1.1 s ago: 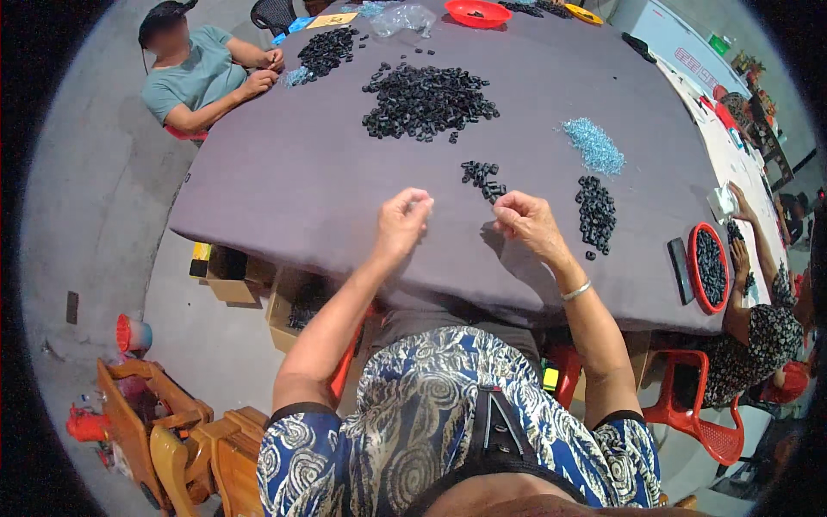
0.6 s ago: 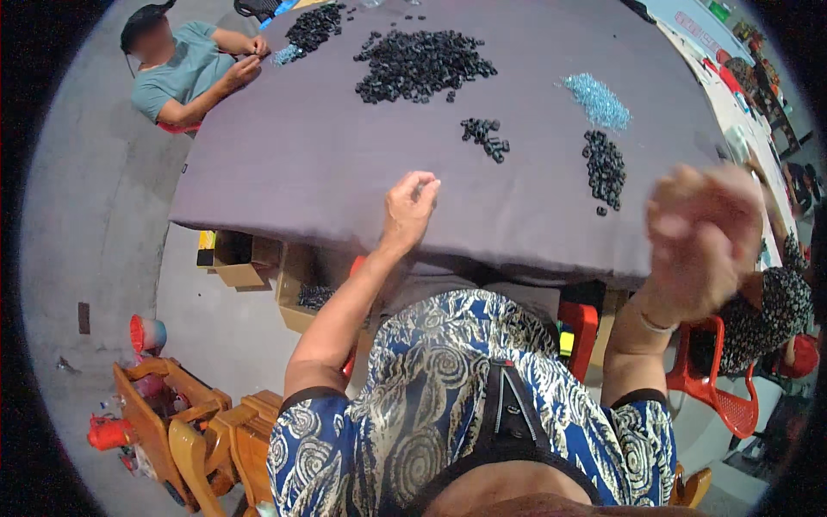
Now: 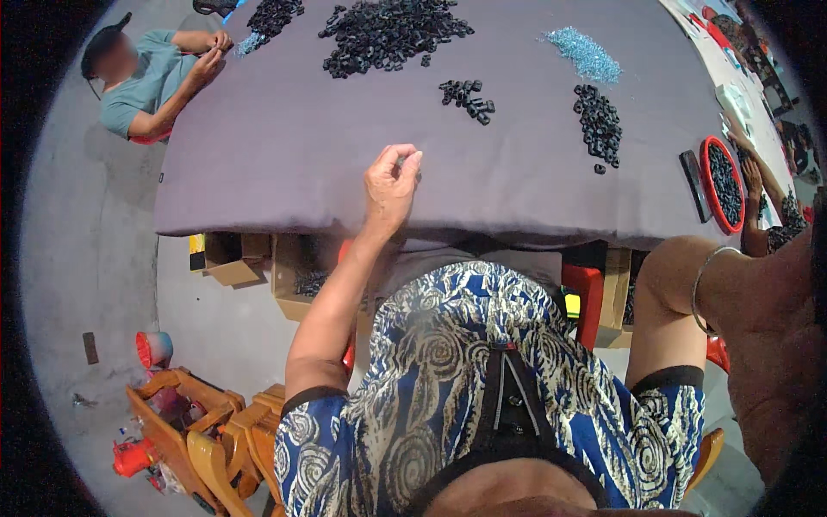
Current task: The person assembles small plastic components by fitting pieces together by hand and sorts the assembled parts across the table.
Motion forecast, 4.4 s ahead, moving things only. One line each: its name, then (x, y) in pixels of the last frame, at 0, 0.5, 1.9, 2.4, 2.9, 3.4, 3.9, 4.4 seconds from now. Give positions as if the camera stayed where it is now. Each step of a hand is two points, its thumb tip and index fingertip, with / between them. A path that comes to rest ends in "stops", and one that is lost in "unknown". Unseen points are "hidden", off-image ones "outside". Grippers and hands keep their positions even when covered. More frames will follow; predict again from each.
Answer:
small cluster of black plastic parts: (467, 100) (467, 100) (467, 100) (467, 100) (467, 100) (445, 84) hidden hidden
left hand: (419, 154)/(419, 154) (411, 148)/(410, 147) (422, 159)/(417, 157) (421, 161)/(417, 158) (421, 156)/(416, 155) (424, 156)/(418, 153) (445, 138)/(441, 129) (464, 80)/(455, 74)
right hand: (809, 266)/(802, 221) (791, 287)/(792, 243) (803, 292)/(812, 269) unknown

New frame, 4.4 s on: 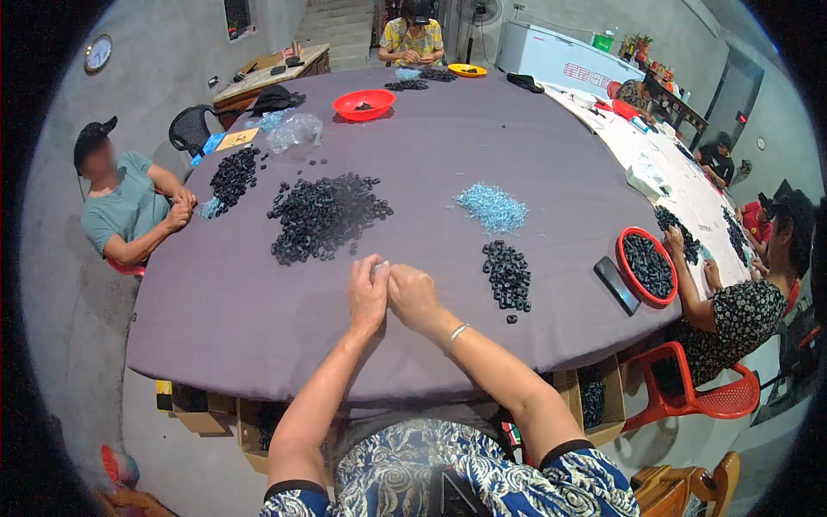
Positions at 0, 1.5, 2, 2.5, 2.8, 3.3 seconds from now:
oblong pile of black plastic parts: (508, 275) (502, 281) (445, 300) (436, 301) stops
single black plastic part: hidden hidden (486, 239) (488, 238) (489, 237) (442, 238)
left hand: (385, 267)/(379, 261) (371, 258)/(382, 255) (396, 275)/(391, 259) stops
right hand: (386, 279)/(391, 282) (487, 257)/(492, 239) (421, 273)/(420, 254) (474, 234)/(472, 230) (494, 239)/(497, 233) (443, 240)/(443, 233)

